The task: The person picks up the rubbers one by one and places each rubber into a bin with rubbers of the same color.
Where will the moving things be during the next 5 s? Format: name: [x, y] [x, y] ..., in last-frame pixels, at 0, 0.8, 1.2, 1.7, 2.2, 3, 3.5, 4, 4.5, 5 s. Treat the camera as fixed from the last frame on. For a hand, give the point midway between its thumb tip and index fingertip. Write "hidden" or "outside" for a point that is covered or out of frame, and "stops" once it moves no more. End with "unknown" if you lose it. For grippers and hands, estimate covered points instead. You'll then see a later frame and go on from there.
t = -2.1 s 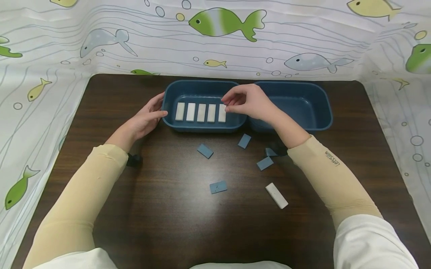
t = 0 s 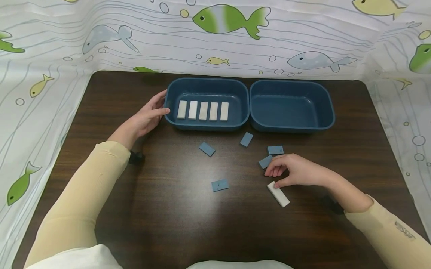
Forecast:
white rectangular rubber: [279, 194] [278, 194] [279, 195] [280, 191] [277, 178] [265, 146] [256, 125] [248, 104] [244, 99] [241, 104]
right hand: [268, 183] [270, 193] [271, 192] [273, 189] [272, 177] [262, 141] [253, 119] [247, 95] [242, 89] [238, 95]

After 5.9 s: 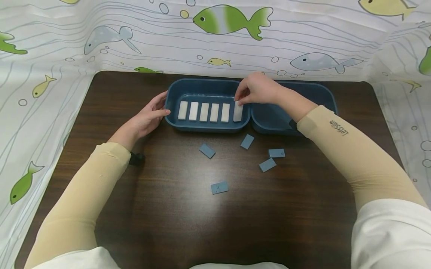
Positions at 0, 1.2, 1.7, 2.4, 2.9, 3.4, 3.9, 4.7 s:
right hand: [235, 101] [232, 102] [232, 103] [233, 102] [233, 102] [236, 94] [259, 85] [323, 85]

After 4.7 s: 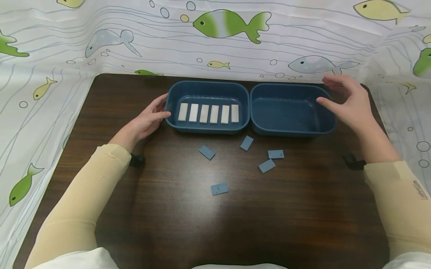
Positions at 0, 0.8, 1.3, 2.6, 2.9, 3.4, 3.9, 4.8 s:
left hand: [166, 103] [166, 102] [166, 102] [180, 144] [191, 148] [200, 151] [202, 150] [200, 154]
right hand: [320, 87] [329, 106] [328, 107] stops

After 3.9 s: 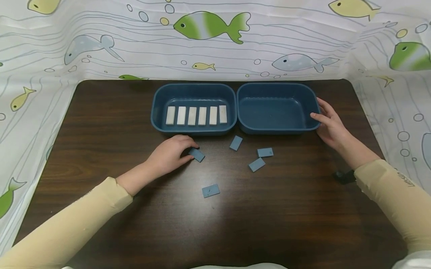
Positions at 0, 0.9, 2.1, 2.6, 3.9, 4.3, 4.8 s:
blue rectangular rubber: [197, 155] [194, 156] [225, 131] [242, 113] [251, 109] [249, 113] [248, 113]
left hand: [191, 153] [189, 157] [220, 126] [238, 107] [252, 104] [250, 107] [248, 107]

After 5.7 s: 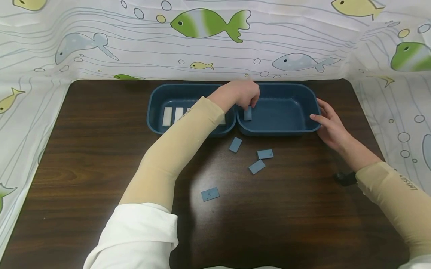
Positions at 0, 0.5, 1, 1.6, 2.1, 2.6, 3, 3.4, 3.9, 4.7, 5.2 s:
left hand: [247, 108] [248, 106] [254, 101] [246, 113] [236, 144] [228, 169] [220, 183] [214, 192] [211, 197] [208, 195] [210, 193]

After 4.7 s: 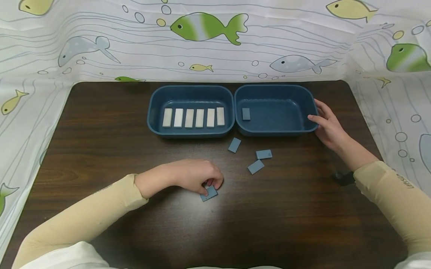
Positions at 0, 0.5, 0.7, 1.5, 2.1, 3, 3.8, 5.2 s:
blue rubber with dark mark: [209, 194] [210, 191] [212, 187] [223, 157] [235, 137] [250, 103] [259, 91] [258, 111]
left hand: [207, 194] [210, 192] [211, 188] [222, 156] [233, 132] [245, 97] [257, 82] [258, 105]

